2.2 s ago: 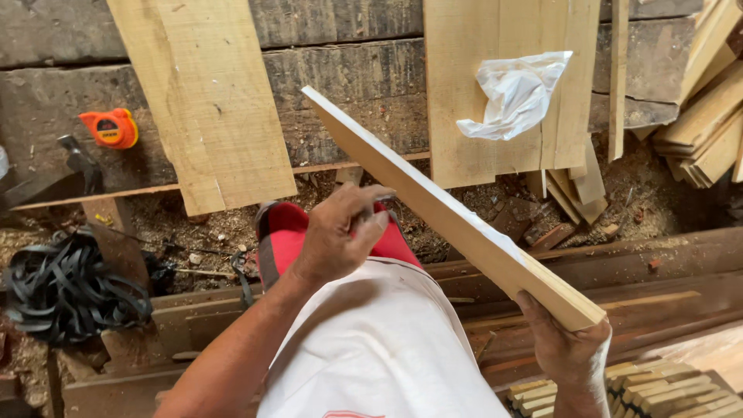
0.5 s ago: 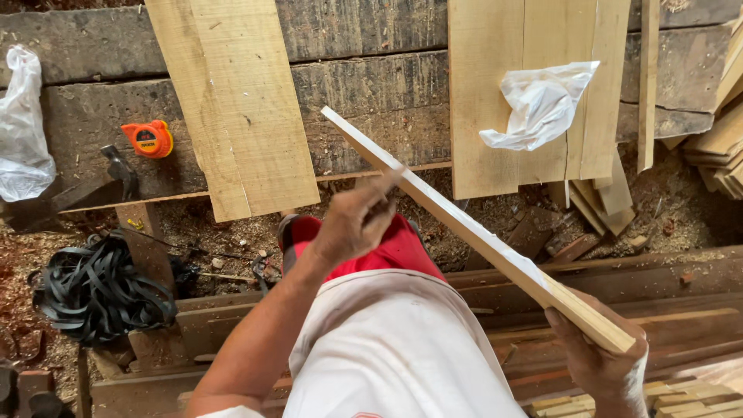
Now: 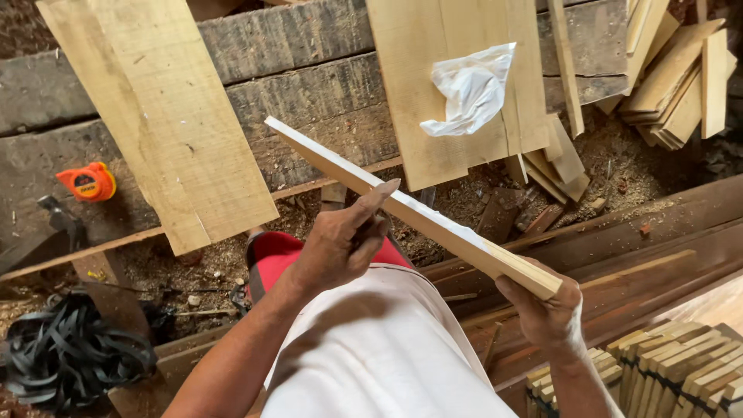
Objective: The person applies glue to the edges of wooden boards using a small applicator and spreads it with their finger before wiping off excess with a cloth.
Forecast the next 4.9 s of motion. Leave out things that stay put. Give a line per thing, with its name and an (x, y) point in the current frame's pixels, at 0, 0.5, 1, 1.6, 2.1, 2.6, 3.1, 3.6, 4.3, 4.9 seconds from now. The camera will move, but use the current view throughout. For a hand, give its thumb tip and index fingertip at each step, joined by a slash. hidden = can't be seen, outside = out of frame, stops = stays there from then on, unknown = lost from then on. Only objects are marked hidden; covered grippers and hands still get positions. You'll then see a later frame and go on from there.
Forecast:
narrow wooden board: (406, 211) (410, 213) (406, 233) (311, 100) (316, 68) (316, 68) (316, 68) (313, 81) (319, 135) (335, 132)
white plastic glue bag: (471, 91) (471, 91) (471, 91) (471, 91) (480, 73) (479, 77) (478, 82) (469, 86) stops
left hand: (382, 225)/(393, 183) (466, 284)/(474, 230) (440, 322)/(462, 290) (256, 271)/(248, 245) (376, 173)/(367, 153) (428, 133)/(424, 115) (428, 133)/(427, 120) (314, 222)/(308, 201) (333, 243)/(338, 187) (351, 219)/(366, 171)
right hand: (502, 287)/(519, 266) (501, 285)/(503, 260) (491, 298)/(494, 288) (350, 193)/(333, 186) (428, 135)/(435, 106) (434, 129)/(437, 120) (436, 125)/(438, 119) (363, 186)/(340, 167) (364, 252)/(373, 215) (374, 245)/(383, 213)

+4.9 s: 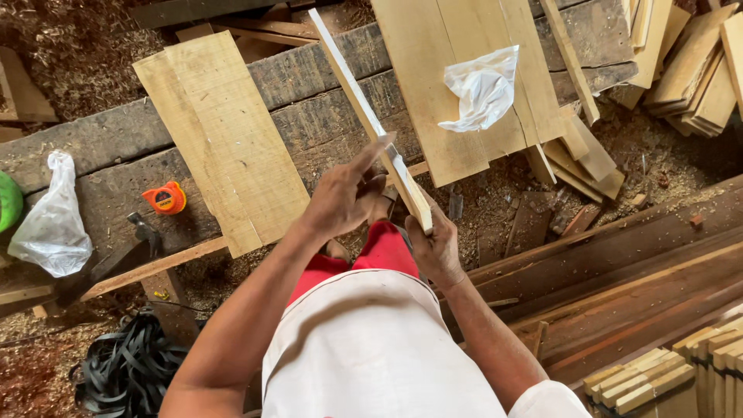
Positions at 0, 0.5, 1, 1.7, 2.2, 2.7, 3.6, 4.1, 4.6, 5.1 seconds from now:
narrow wooden board: (366, 122) (371, 111) (379, 114) (381, 113) (295, 155) (307, 135) (292, 112) (287, 118) stops
left hand: (385, 186)/(395, 143) (416, 233)/(438, 229) (400, 192)/(408, 180) (394, 171)/(409, 111) (329, 234)/(337, 241) (339, 215)/(341, 212) (331, 202)/(341, 214) (286, 254)/(288, 255) (158, 193)/(160, 186) (152, 195)/(123, 173)
right hand: (407, 216)/(412, 189) (417, 219)/(422, 192) (420, 212)/(424, 186) (422, 208)/(425, 191) (339, 264)/(314, 227) (342, 127)/(338, 112) (334, 135)/(328, 113) (327, 143)/(326, 119) (401, 217)/(401, 198) (434, 207)/(443, 184)

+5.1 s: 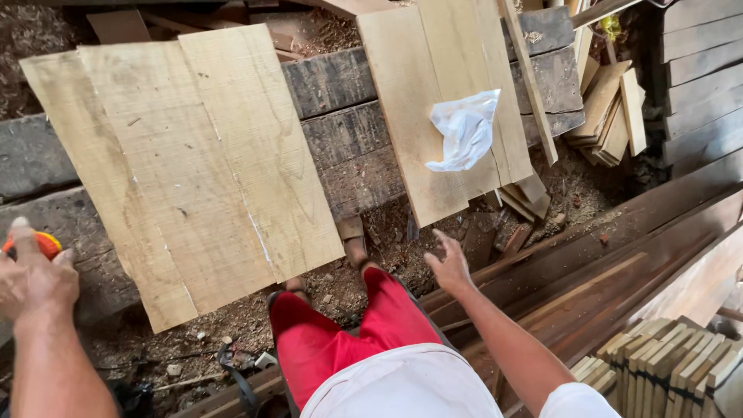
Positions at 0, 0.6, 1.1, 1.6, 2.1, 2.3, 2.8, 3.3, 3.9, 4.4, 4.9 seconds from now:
white plastic glue bag: (464, 130) (459, 125) (462, 115) (456, 116) (431, 193) (374, 222) outside outside outside stops
left hand: (68, 252)/(19, 223) (177, 312)/(129, 303) (36, 264)/outside (283, 259)/(268, 248) (415, 203)/(424, 192) (387, 252)/(353, 214) outside outside outside (316, 293)/(293, 270) (402, 240)/(384, 220)
right hand: (428, 255)/(434, 229) (447, 175)/(461, 132) (446, 167)/(453, 128) (448, 155)/(451, 140) (451, 194)/(444, 197) (389, 226)/(377, 219) (193, 259)/(195, 237) (293, 257)/(296, 249) (334, 274)/(337, 265) (458, 289)/(455, 282) (505, 289)/(503, 282)

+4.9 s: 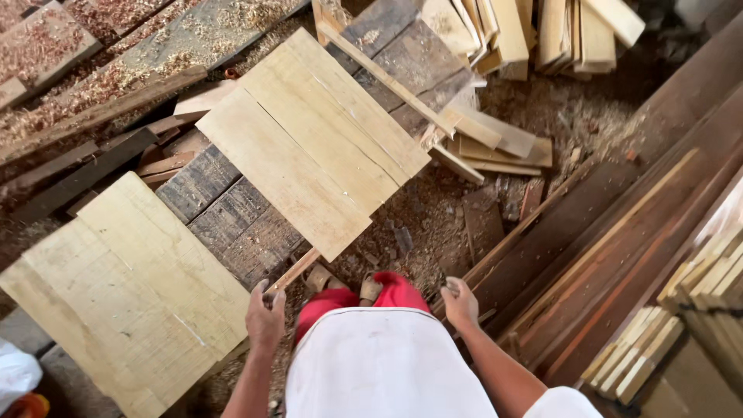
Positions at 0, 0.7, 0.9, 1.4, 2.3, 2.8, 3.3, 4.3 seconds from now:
wooden panel with dark crack: (311, 142) (310, 138) (311, 143) (301, 164) (299, 186) (298, 191) (297, 192) (311, 183)
thin wooden stick: (387, 79) (387, 79) (387, 79) (387, 79) (302, 159) (312, 157) stops
left hand: (281, 291)/(265, 279) (282, 196)/(257, 199) (285, 202)/(259, 202) (275, 227)/(250, 230) (379, 257)/(371, 268) (365, 261)/(358, 269) (353, 259)/(353, 261) (407, 202)/(396, 222)
right hand: (444, 286)/(446, 277) (351, 111)/(356, 83) (350, 119)/(353, 91) (346, 144)/(349, 113) (361, 132)/(352, 129) (250, 116)/(226, 103) (242, 119)/(226, 120) (299, 80)/(277, 77)

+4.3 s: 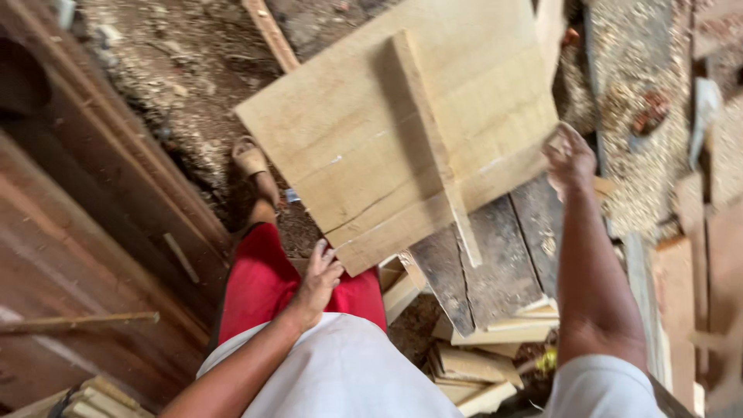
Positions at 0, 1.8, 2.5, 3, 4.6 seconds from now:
single black rubber strap: (21, 81) outside (128, 360) (263, 416) (248, 293)
left hand: (347, 265)/(325, 235) (94, 184)/(95, 188) (86, 377)/(90, 363) outside (251, 329)/(254, 324)

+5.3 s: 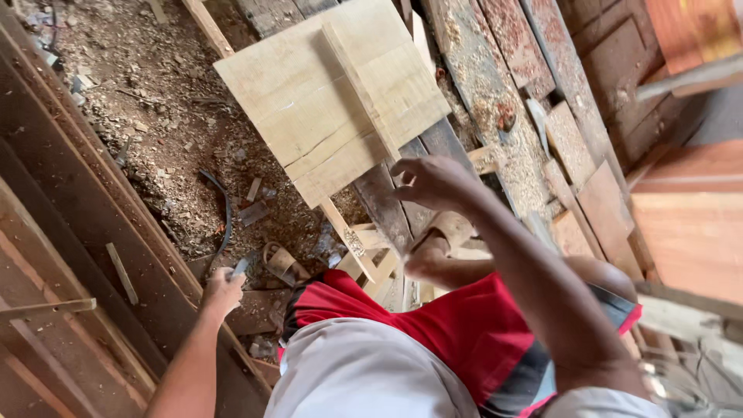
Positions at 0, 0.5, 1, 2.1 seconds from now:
wooden panel with dark crack: (334, 99) (334, 99) (334, 103) (361, 86)
single black rubber strap: (226, 232) (240, 198) hidden (251, 157)
left hand: (242, 276)/(234, 271) (256, 154)/(256, 158) (264, 126)/(253, 123) (322, 185)/(311, 180)
right hand: (392, 187)/(391, 171) (416, 76)/(421, 65) (405, 40)/(407, 38) (449, 93)/(453, 86)

